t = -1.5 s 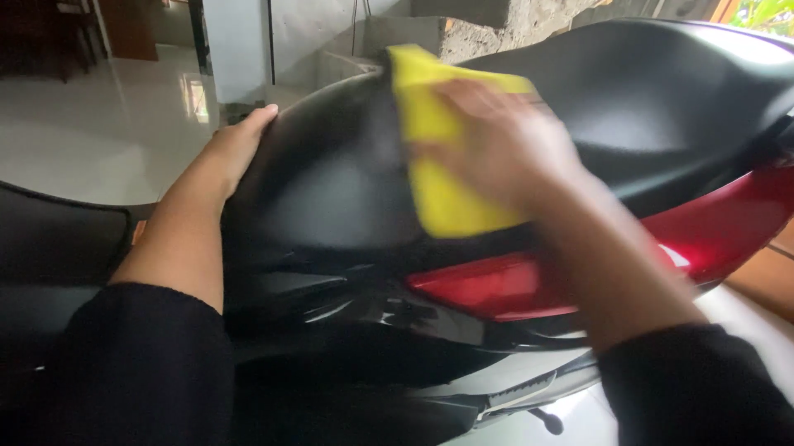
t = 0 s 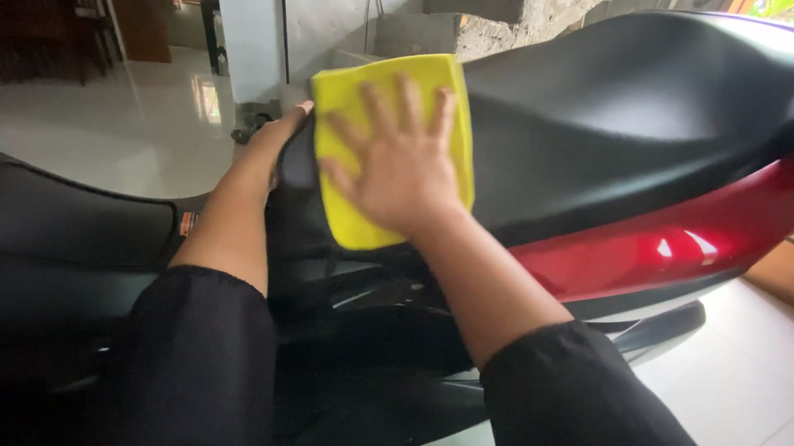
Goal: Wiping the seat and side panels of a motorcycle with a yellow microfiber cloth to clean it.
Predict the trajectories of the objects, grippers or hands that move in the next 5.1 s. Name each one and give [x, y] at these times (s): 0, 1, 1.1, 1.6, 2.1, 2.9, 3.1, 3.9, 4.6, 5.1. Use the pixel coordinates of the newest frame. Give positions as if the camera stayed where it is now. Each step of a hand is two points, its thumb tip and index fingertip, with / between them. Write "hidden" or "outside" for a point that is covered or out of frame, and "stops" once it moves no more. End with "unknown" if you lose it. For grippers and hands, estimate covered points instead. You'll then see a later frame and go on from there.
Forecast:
yellow microfiber cloth: [392, 149] [405, 172] [468, 161] [666, 116] [373, 123] [720, 55] [611, 85] [558, 80] [386, 172] [738, 61]
left hand: [307, 102]/[314, 133] [305, 98]/[314, 133] [306, 101]/[309, 136] [312, 103]/[305, 137] [317, 121]/[318, 133] [301, 113]/[311, 137] [293, 112]/[296, 130] [241, 169]/[234, 193] [243, 166]/[234, 189] [243, 170]/[233, 198]
right hand: [334, 153]/[341, 102] [347, 210]/[346, 136] [400, 190]/[409, 118] [595, 98]/[621, 81] [308, 117]/[326, 96] [646, 53]/[667, 27] [556, 79]/[550, 63] [504, 65]/[528, 57] [343, 215]/[336, 145] [663, 65]/[698, 32]

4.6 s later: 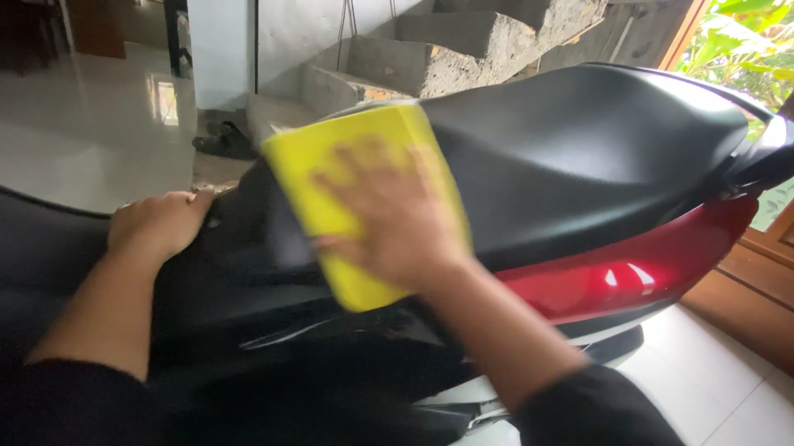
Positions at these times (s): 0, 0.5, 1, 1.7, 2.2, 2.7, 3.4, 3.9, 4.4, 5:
yellow microfiber cloth: [367, 202] [673, 118] [413, 121] [335, 239] [694, 152] [406, 124] [314, 226] [654, 149] [616, 151] [609, 146]
left hand: [213, 186]/[200, 208] [213, 190]/[198, 217] [211, 196]/[198, 217] [211, 195]/[197, 212] [209, 197]/[192, 221] [209, 201]/[198, 219] [203, 197]/[195, 222] [281, 105]/[280, 121] [394, 90]/[388, 103] [386, 95]/[381, 98]
right hand: [322, 244]/[318, 173] [614, 116]/[641, 90] [373, 86]/[387, 100] [289, 281]/[277, 218] [639, 149]/[661, 124] [358, 97]/[386, 113] [267, 256]/[261, 203] [602, 132]/[611, 114] [559, 133]/[567, 116] [550, 122]/[557, 113]

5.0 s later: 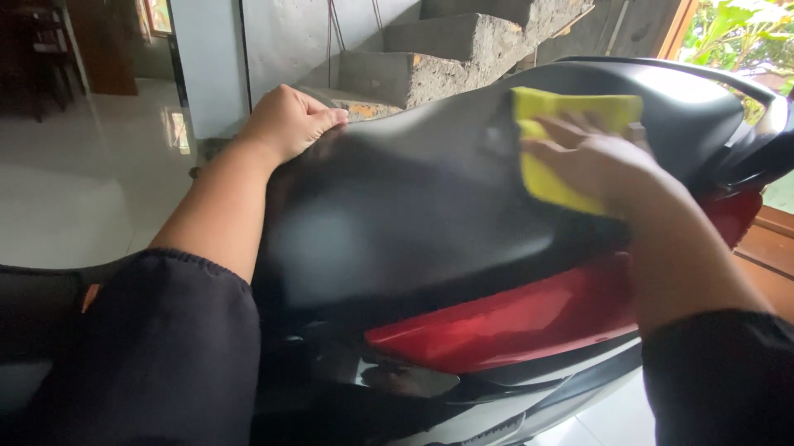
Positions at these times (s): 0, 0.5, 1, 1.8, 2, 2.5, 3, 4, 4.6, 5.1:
yellow microfiber cloth: [578, 151] [418, 200] [595, 145] [496, 155] [556, 148] [317, 198] [387, 170] [581, 168] [425, 217] [256, 198]
left hand: [343, 116]/[340, 119] [348, 106]/[339, 131] [345, 102]/[342, 125] [332, 97]/[337, 117] [255, 149]/[261, 157] [182, 214]/[193, 234] [104, 264]/[71, 274] [91, 263]/[55, 283] [92, 261]/[59, 277] [90, 256]/[59, 269]
right hand: [509, 132]/[523, 118] [368, 215]/[367, 149] [525, 134]/[544, 115] [455, 143]/[456, 129] [500, 136]/[517, 114] [243, 209]/[258, 157] [327, 146]/[361, 123] [551, 165]/[551, 147] [362, 214]/[393, 158] [176, 214]/[206, 175]

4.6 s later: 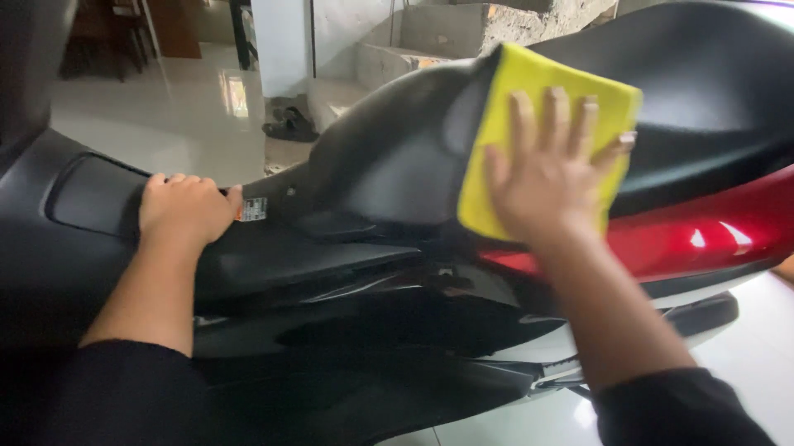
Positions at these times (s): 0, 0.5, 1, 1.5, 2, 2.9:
yellow microfiber cloth: [548, 149] [385, 132] [365, 178] [685, 120] [701, 139] [422, 165]
right hand: [491, 144]/[518, 93] [325, 140]/[340, 110] [317, 208]/[318, 164] [630, 100]/[646, 76] [650, 127]/[656, 96] [379, 197]/[371, 142]

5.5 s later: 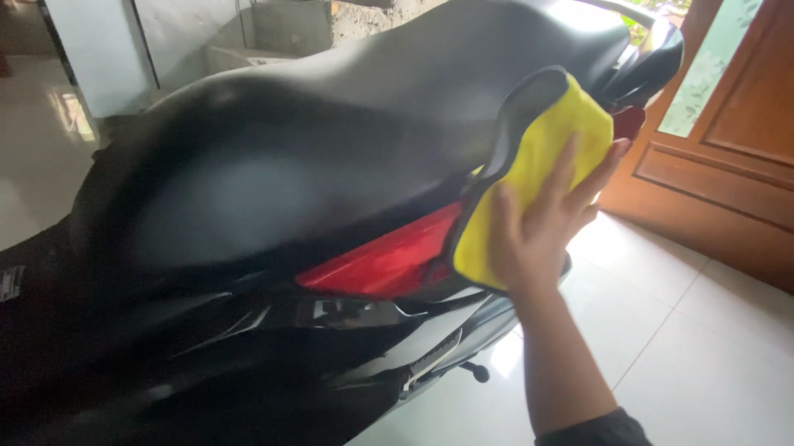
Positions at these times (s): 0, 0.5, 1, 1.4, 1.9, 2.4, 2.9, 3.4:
yellow microfiber cloth: [533, 180] [515, 114] [474, 129] [487, 198] [577, 185] [513, 235] [613, 172] [506, 255]
right hand: [509, 183]/[575, 133] [444, 97]/[464, 80] [459, 112]/[459, 115] [432, 200]/[470, 142] [583, 144]/[600, 124] [496, 237]/[513, 194] [627, 137]/[625, 119] [502, 250]/[552, 216]

